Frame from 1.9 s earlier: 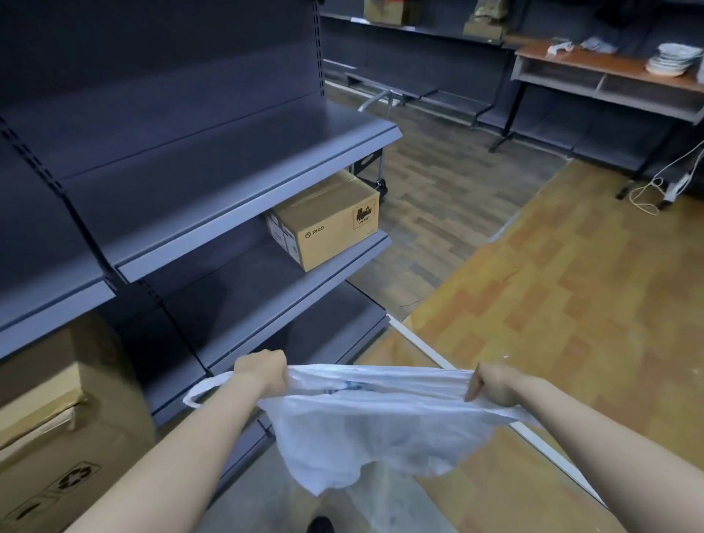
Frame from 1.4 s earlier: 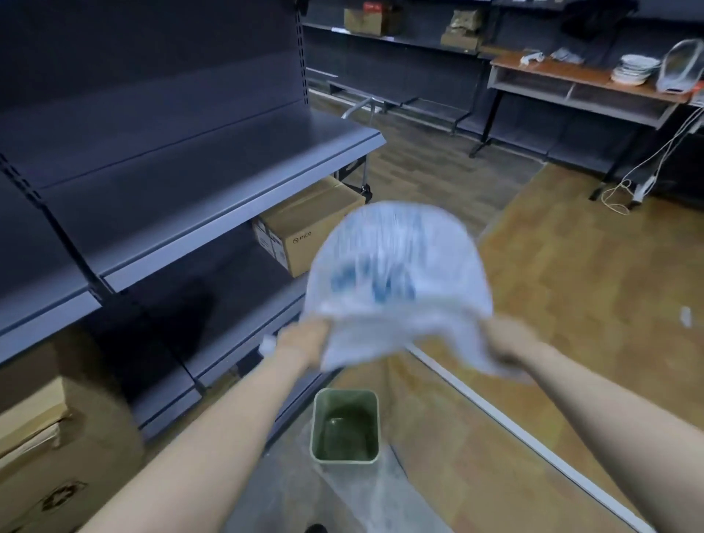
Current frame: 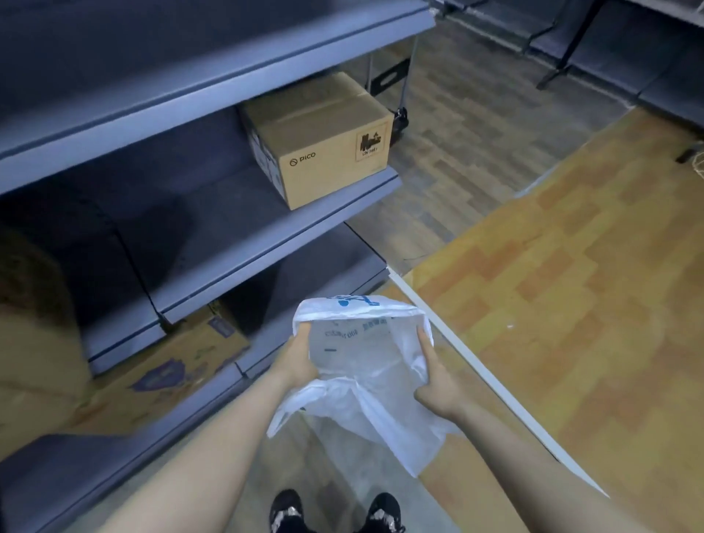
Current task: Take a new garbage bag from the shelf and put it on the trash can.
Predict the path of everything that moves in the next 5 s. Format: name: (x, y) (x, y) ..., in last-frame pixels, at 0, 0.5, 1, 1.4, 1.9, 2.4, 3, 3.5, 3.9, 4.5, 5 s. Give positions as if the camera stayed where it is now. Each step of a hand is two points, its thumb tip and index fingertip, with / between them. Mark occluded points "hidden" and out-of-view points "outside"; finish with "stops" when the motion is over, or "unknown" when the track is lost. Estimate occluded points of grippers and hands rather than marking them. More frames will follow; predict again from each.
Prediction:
white plastic bag with blue print: (368, 371) (347, 377) (347, 379) (347, 373) (378, 374) (365, 372) (365, 374) (352, 380) (368, 380) (370, 381) (368, 386)
left hand: (341, 362)/(326, 314) (328, 395)/(312, 344) (317, 393)/(310, 358) (309, 392)/(307, 368) (339, 382)/(343, 355) (331, 374)/(347, 357) (344, 393)/(345, 391) (340, 411)/(339, 391) (343, 402)/(347, 391) (353, 414)/(344, 394) (361, 393)/(357, 378)
right hand: (425, 390)/(416, 324) (381, 388)/(377, 342) (392, 365)/(399, 369) (374, 381)/(375, 370) (399, 374)/(397, 374) (386, 376)/(395, 382) (409, 384)/(396, 358) (387, 389)/(383, 359) (427, 400)/(407, 382) (387, 411)/(393, 402) (394, 395)/(394, 381)

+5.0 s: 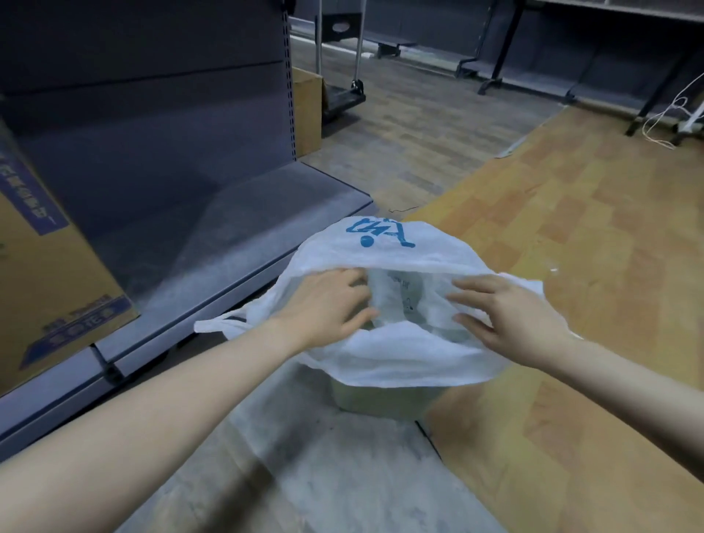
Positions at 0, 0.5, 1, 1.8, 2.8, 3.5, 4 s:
white plastic bag with blue print: (391, 306) (392, 297) (391, 297) (395, 307) (393, 313) (401, 316) (394, 315)
left hand: (383, 309)/(364, 300) (343, 277)/(364, 218) (347, 248)/(358, 231) (353, 285)/(350, 248) (377, 283)/(349, 241) (323, 343)/(350, 347) (352, 364)/(338, 353)
right hand: (452, 313)/(445, 288) (450, 332)/(453, 245) (477, 299)/(463, 254) (455, 281)/(457, 286) (461, 262)/(472, 259) (458, 404)/(432, 378) (472, 354)/(471, 357)

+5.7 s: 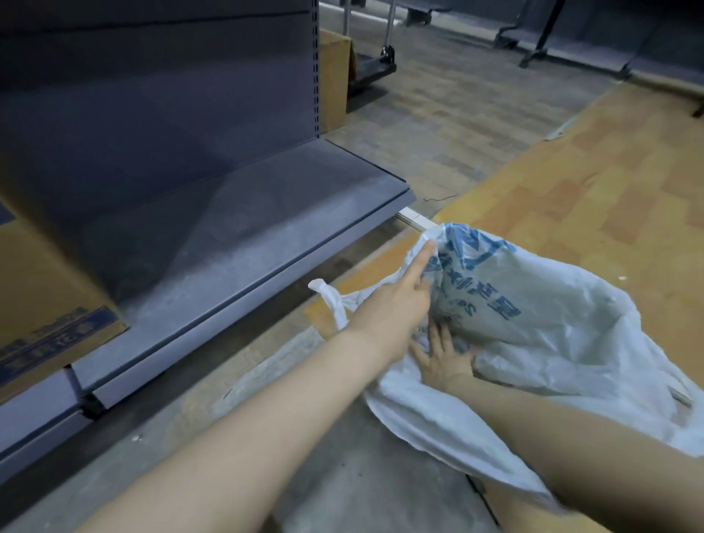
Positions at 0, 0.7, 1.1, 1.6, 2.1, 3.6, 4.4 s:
white plastic bag with blue print: (512, 352) (498, 370) (507, 383) (499, 391) (490, 385) (471, 326) (520, 278)
pale green trash can: (495, 385) (502, 405) (505, 419) (504, 417) (477, 413) (446, 383) (491, 338)
left hand: (382, 309)/(412, 293) (368, 387)/(386, 311) (423, 392)/(403, 319) (384, 322)/(420, 256) (365, 327)/(377, 251) (397, 406)/(367, 391) (541, 395)/(505, 340)
right hand: (414, 376)/(408, 332) (399, 414)/(420, 356) (403, 401)/(421, 367) (381, 434)/(393, 369) (506, 450)/(495, 394) (539, 400)/(568, 402) (558, 373)/(552, 359)

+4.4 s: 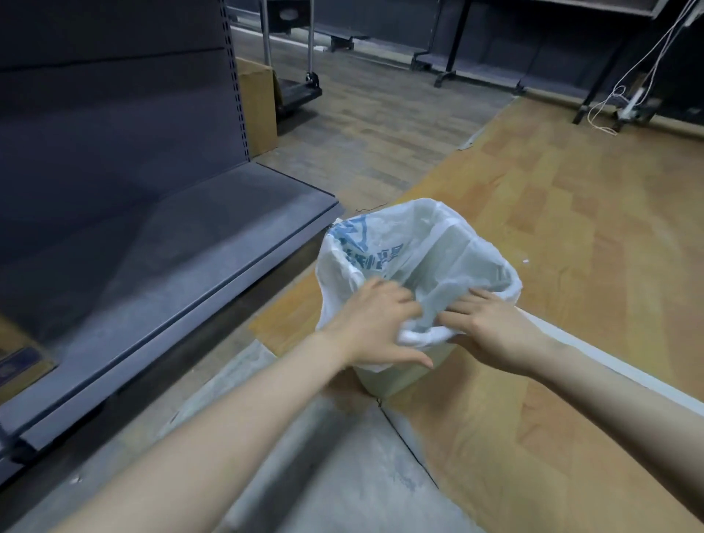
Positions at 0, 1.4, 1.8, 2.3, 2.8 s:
white plastic bag with blue print: (416, 269) (404, 274) (397, 306) (387, 258) (383, 255)
pale green trash can: (409, 324) (394, 330) (380, 354) (377, 313) (374, 308)
left hand: (434, 360)/(410, 322) (449, 369)/(416, 322) (318, 328)/(304, 313) (338, 294)/(323, 296) (330, 294)/(319, 293)
right hand: (457, 343)/(449, 332) (502, 297)/(481, 302) (438, 379)/(456, 360) (453, 314)/(450, 313) (411, 313)/(430, 320)

